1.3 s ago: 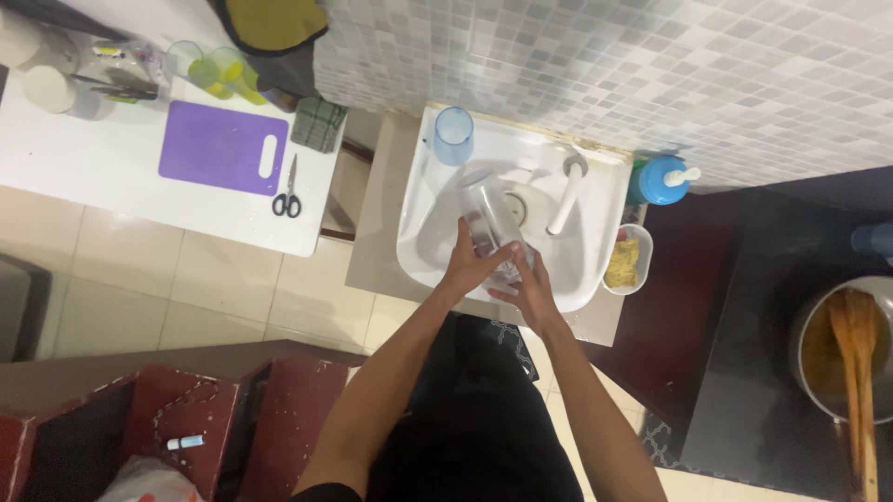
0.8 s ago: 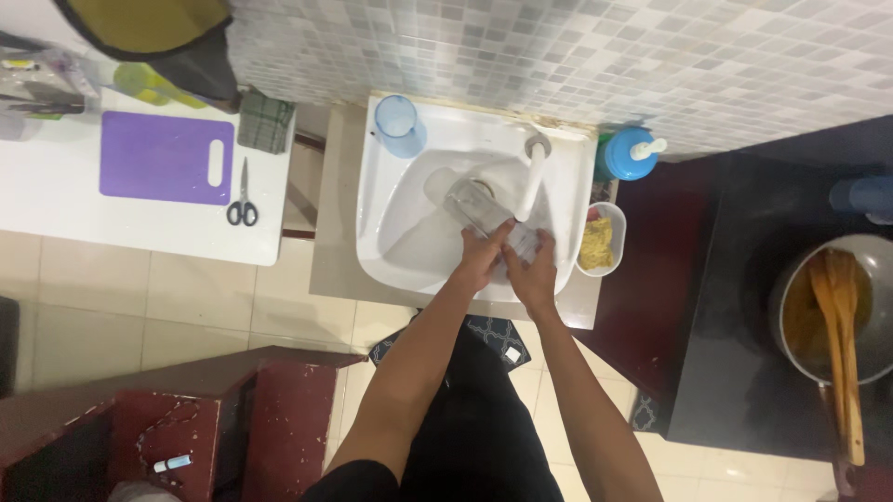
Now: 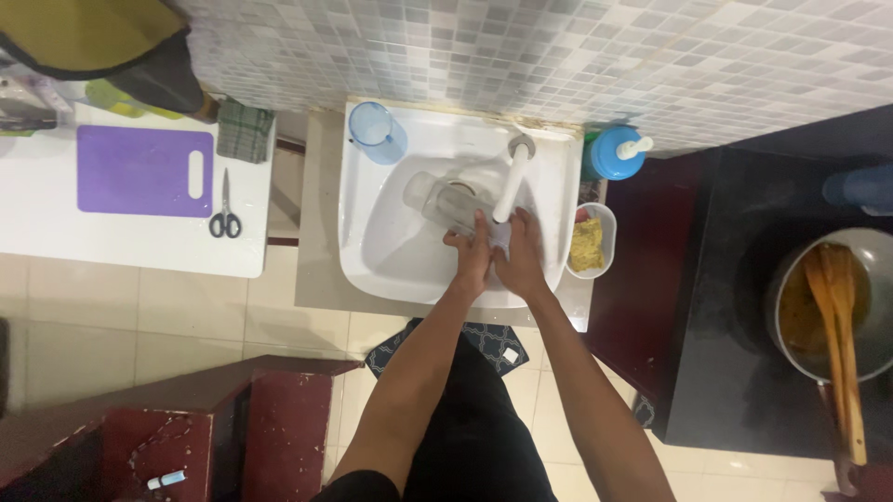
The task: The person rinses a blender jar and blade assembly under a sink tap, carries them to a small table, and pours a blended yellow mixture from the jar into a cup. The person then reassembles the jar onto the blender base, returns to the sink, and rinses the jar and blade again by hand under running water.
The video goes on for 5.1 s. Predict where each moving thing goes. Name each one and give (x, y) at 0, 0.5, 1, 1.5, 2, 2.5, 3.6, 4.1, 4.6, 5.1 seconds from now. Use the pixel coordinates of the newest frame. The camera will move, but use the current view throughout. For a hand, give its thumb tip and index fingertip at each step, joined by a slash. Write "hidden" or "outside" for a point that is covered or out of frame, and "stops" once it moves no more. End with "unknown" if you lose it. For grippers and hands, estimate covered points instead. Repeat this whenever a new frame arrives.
clear plastic blender jar: (470, 212) (498, 236) (529, 253) (491, 253) (464, 235) (455, 253) (316, 275) outside outside outside
left hand: (479, 215)/(459, 226) (492, 204)/(492, 210) (491, 204)/(494, 207) (446, 221)/(444, 216) (448, 241)/(428, 226) (468, 287)/(432, 233) (360, 283)/(313, 235) (101, 260)/(26, 233) (37, 212)/outside (47, 198)/outside
right hand: (498, 249)/(512, 214) (503, 284)/(535, 241) (526, 292)/(552, 245) (506, 283)/(533, 233) (505, 246)/(514, 222) (493, 239)/(478, 241) (330, 291)/(350, 237) (67, 273)/(68, 224) (27, 216)/(33, 175) (42, 204)/(39, 158)

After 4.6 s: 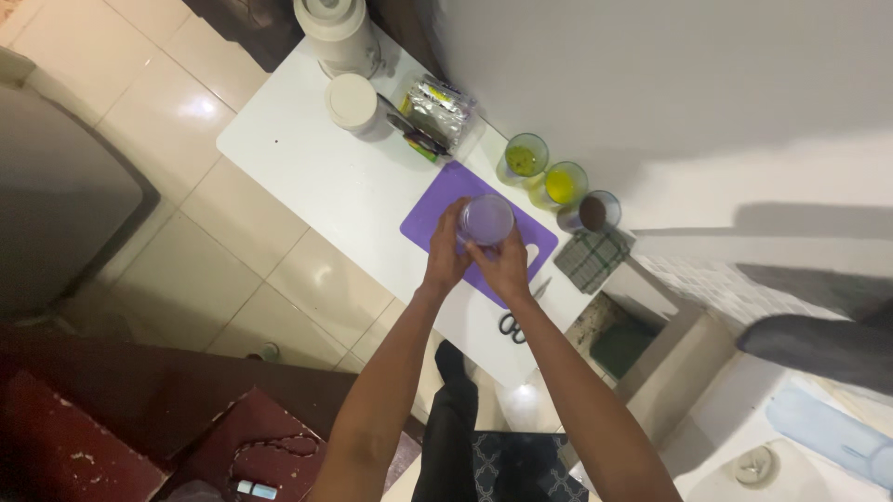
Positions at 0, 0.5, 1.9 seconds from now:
clear plastic blender jar: (484, 223) (474, 193) (583, 244)
left hand: (479, 246)/(465, 200) (472, 224)/(450, 172) outside/(791, 464)
right hand: (468, 244)/(495, 211) (464, 225)/(493, 189) outside

